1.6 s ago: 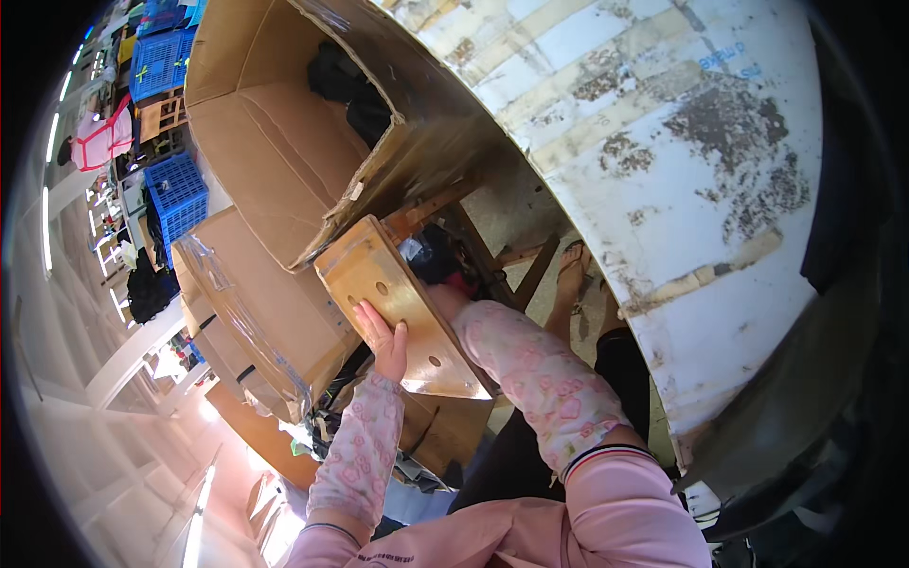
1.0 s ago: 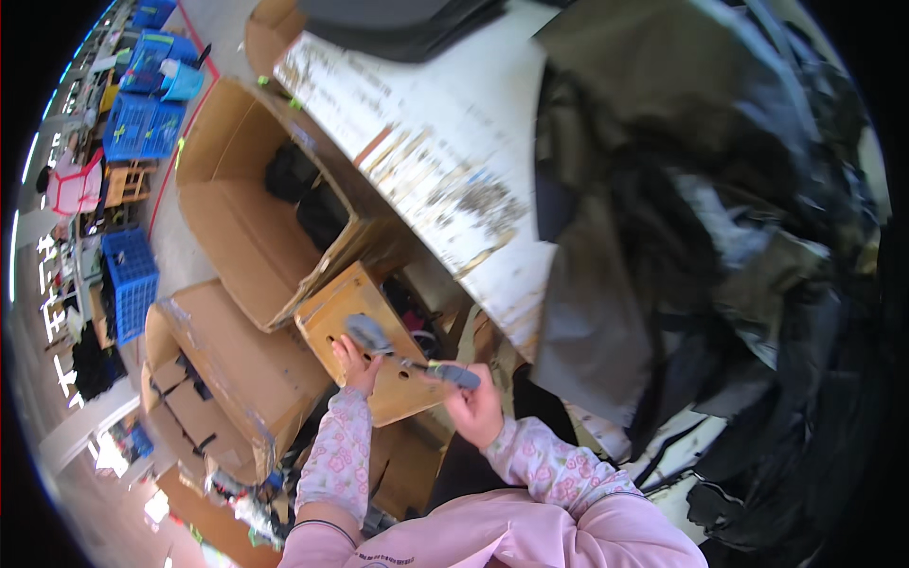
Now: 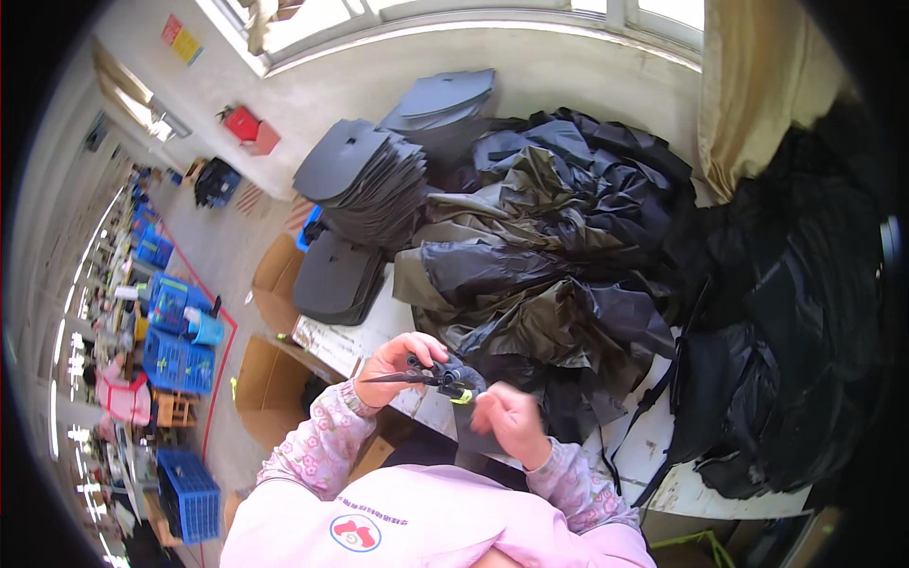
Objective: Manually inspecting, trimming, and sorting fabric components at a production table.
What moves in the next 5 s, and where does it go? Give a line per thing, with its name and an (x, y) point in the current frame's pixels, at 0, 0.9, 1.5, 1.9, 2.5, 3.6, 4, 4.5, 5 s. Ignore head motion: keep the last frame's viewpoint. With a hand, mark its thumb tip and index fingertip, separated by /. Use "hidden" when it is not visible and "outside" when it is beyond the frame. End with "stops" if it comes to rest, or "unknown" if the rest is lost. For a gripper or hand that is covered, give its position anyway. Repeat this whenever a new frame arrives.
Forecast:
black scissors with neon yellow ribbon: (433, 376) (620, 363) outside (555, 528) (462, 437) (556, 448) (404, 424) stops
olive and black fabric piece: hidden (529, 326) (499, 417) (410, 431) (412, 418) (418, 440) (376, 441) (370, 443) (368, 444)
left hand: (430, 392)/(430, 367) (470, 299)/(472, 290) (447, 356)/(442, 335) (333, 419)/(344, 420) (369, 388)/(369, 377) (362, 407)/(361, 394) (358, 413)/(350, 397) (361, 418)/(361, 404) (362, 420)/(361, 407)
right hand: (484, 394)/(478, 414) (612, 371)/(628, 369) (493, 567)/outside (521, 527)/(538, 527) (475, 450)/(479, 442) (536, 453)/(551, 453) (408, 447)/(423, 427) (403, 444)/(413, 425) (405, 448)/(420, 432)

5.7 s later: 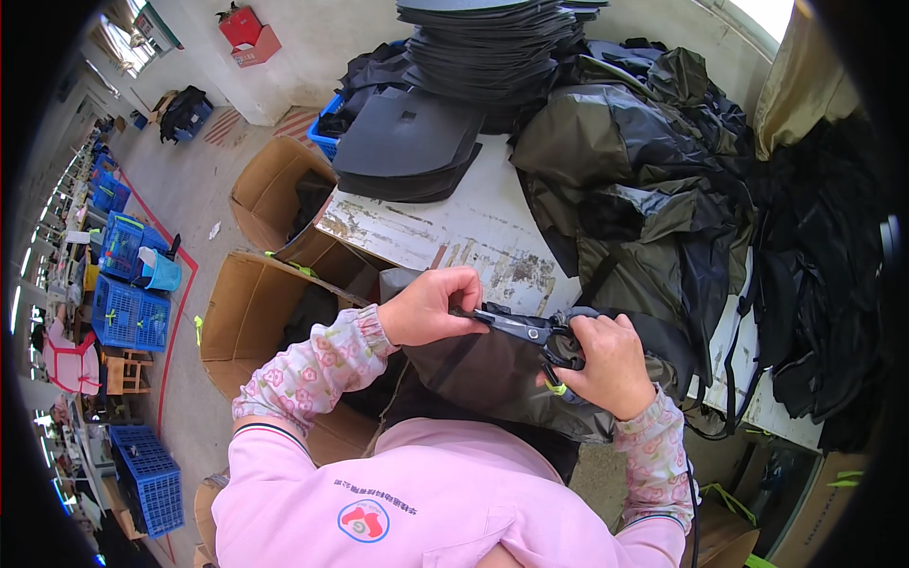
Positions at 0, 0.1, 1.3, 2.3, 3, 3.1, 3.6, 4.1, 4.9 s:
black scissors with neon yellow ribbon: (540, 332) (540, 332) (587, 317) (601, 424) (579, 412) (585, 410) (602, 403) (599, 370) (698, 298)
olive and black fabric piece: (504, 369) (504, 369) (523, 362) (533, 328) (518, 323) (520, 324) (423, 295) (259, 170) hidden
left hand: (482, 331)/(461, 310) (482, 332)/(465, 312) (473, 307)/(489, 300) (525, 430)/(543, 416) (440, 343)/(432, 336) (397, 320)/(384, 311) (263, 218)/(257, 205) (204, 116)/(198, 112) (614, 210)/(635, 197)
right hand: (551, 374)/(580, 342) (549, 373)/(579, 340) (581, 350)/(600, 332) (590, 439)/(606, 422) (571, 426)/(581, 412) (574, 422)/(586, 410) (578, 409)/(595, 401) (571, 371)/(592, 365) (676, 291)/(695, 295)

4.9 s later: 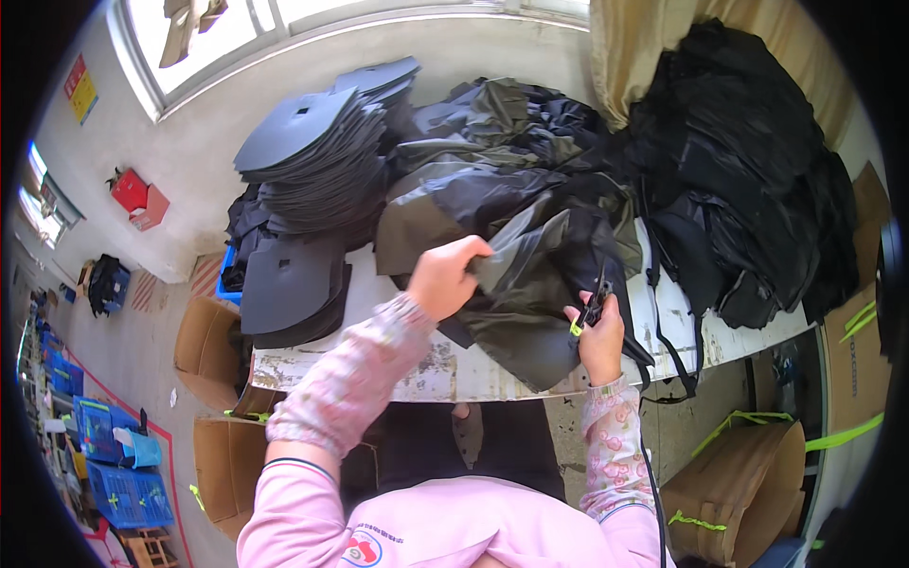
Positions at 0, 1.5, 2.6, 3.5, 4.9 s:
black scissors with neon yellow ribbon: (592, 304) (606, 378) (602, 411) (583, 400) (610, 406)
olive and black fabric piece: (540, 284) (482, 403) (493, 426) (484, 434) (474, 428)
left hand: (468, 280)/(481, 260) (384, 362)/(385, 350) (540, 426)/(539, 415) (546, 438)/(543, 418) (553, 433)/(549, 421)
right hand: (569, 310)/(589, 302) (609, 388)/(614, 377) (609, 427)/(620, 412) (563, 426)/(583, 408) (588, 444)/(615, 417)

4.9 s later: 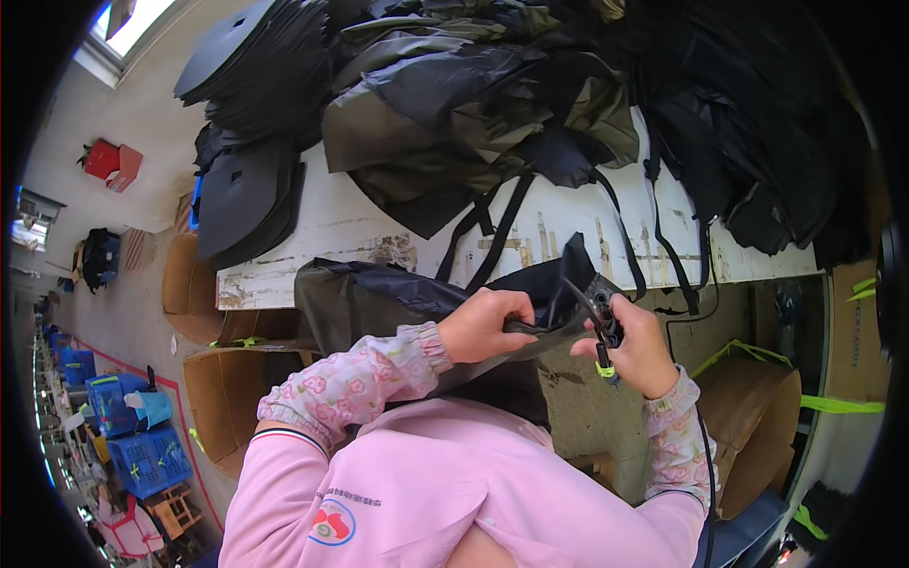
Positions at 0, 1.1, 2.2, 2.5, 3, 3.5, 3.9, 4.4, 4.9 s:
black scissors with neon yellow ribbon: (599, 317) (584, 285) (442, 311) (459, 297) (589, 280) (557, 310) (545, 324) (530, 332) (532, 336)
olive and black fabric piece: (454, 334) (451, 342) (411, 362) (401, 359) (415, 265) (414, 266) (418, 263) (410, 271) (410, 274)
left hand: (531, 343)/(526, 328) (367, 340)/(358, 321) (379, 335)/(366, 321) (371, 322)/(359, 308) (330, 178)/(321, 165) (462, 363)/(470, 350) (469, 342)/(472, 333) (472, 342)/(470, 337) (472, 345)/(469, 341)
right hand: (571, 360)/(605, 330) (570, 311)/(590, 295) (467, 333)/(481, 304) (479, 327)/(496, 295) (576, 301)/(594, 285) (540, 329)/(566, 311) (534, 351)/(565, 324) (542, 362)/(566, 321) (542, 364)/(568, 331)

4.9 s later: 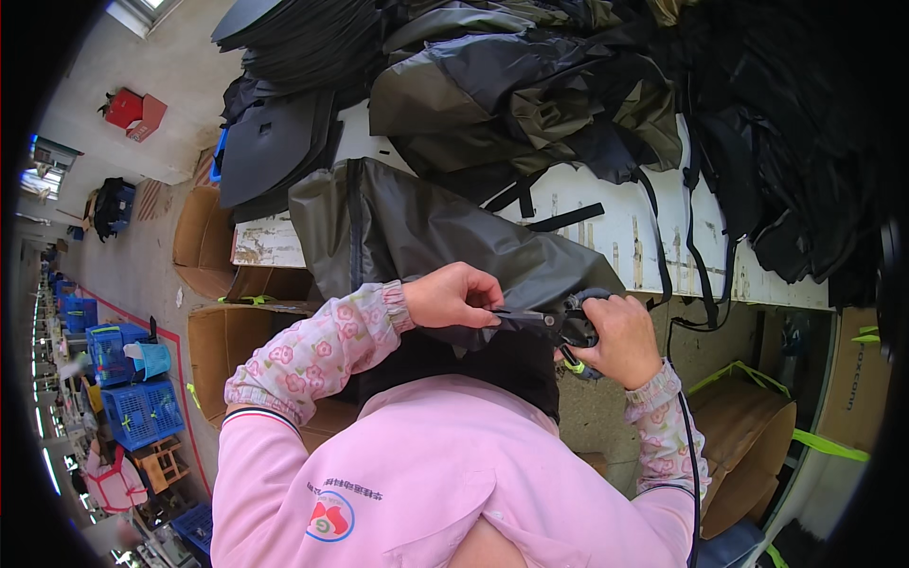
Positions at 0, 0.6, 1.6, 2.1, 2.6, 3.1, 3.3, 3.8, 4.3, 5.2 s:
black scissors with neon yellow ribbon: (557, 322) (630, 298) (585, 220) (633, 192) (601, 150) (455, 139) (470, 145) (709, 255) (675, 279) (493, 263)
olive and black fabric piece: (440, 244) (412, 268) hidden hidden hidden hidden hidden hidden hidden hidden
olive and black fabric piece: (483, 91) (483, 91) (483, 91) (479, 37) (434, 158) (396, 235) (393, 236) (471, 237) (513, 270) (448, 284)
left hand: (497, 324)/(494, 320) (355, 268)/(356, 259) (333, 120)/(328, 88) (273, 10)/outside (191, 238)/(204, 205) (219, 278)/(230, 255) (227, 287)/(237, 251) (282, 226)/(272, 214) (375, 273)/(381, 252) (393, 279)/(389, 245)
right hand: (563, 352)/(594, 321) (621, 311)/(636, 307) (556, 238)/(585, 232) (586, 189)/(618, 182) (573, 150)/(597, 144) (471, 157)/(472, 137) (483, 163)/(485, 143) (665, 282)/(687, 267) (645, 295)/(662, 288) (510, 297)/(537, 250)

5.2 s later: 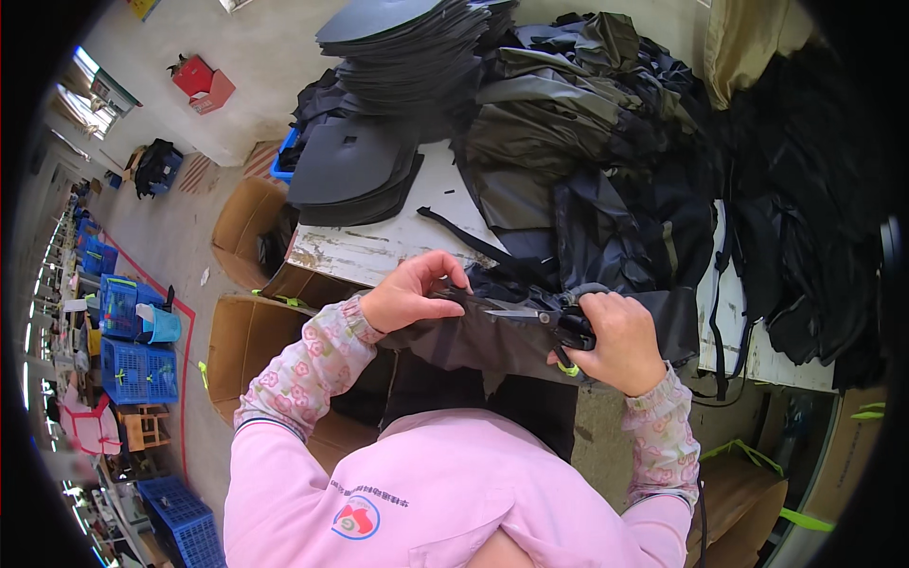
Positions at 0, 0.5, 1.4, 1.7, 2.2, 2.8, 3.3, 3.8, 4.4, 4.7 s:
black scissors with neon yellow ribbon: (551, 318) (527, 317) (562, 313) (631, 335) (621, 348) (613, 371) (627, 387) (624, 390) (638, 379) (748, 347)
olive and black fabric piece: (504, 329) (494, 340) (508, 334) (530, 317) (550, 329) (543, 335) (544, 333) (543, 336) (550, 334) (623, 237)
left hand: (460, 316)/(462, 284) (468, 327)/(476, 287) (462, 329)/(473, 289) (415, 281)/(422, 248) (562, 347)/(564, 341) (564, 389)/(564, 384) (565, 393)/(573, 387) (567, 395)/(574, 390) (566, 394)/(572, 390) (579, 150)/(594, 139)
right hand: (560, 350)/(591, 313) (534, 354)/(565, 314) (562, 354)/(596, 325) (628, 352)/(638, 336) (615, 367)/(626, 355) (607, 389)/(619, 374) (640, 406)/(658, 382) (638, 409)/(656, 386) (642, 409)/(662, 389) (706, 347)/(718, 353)

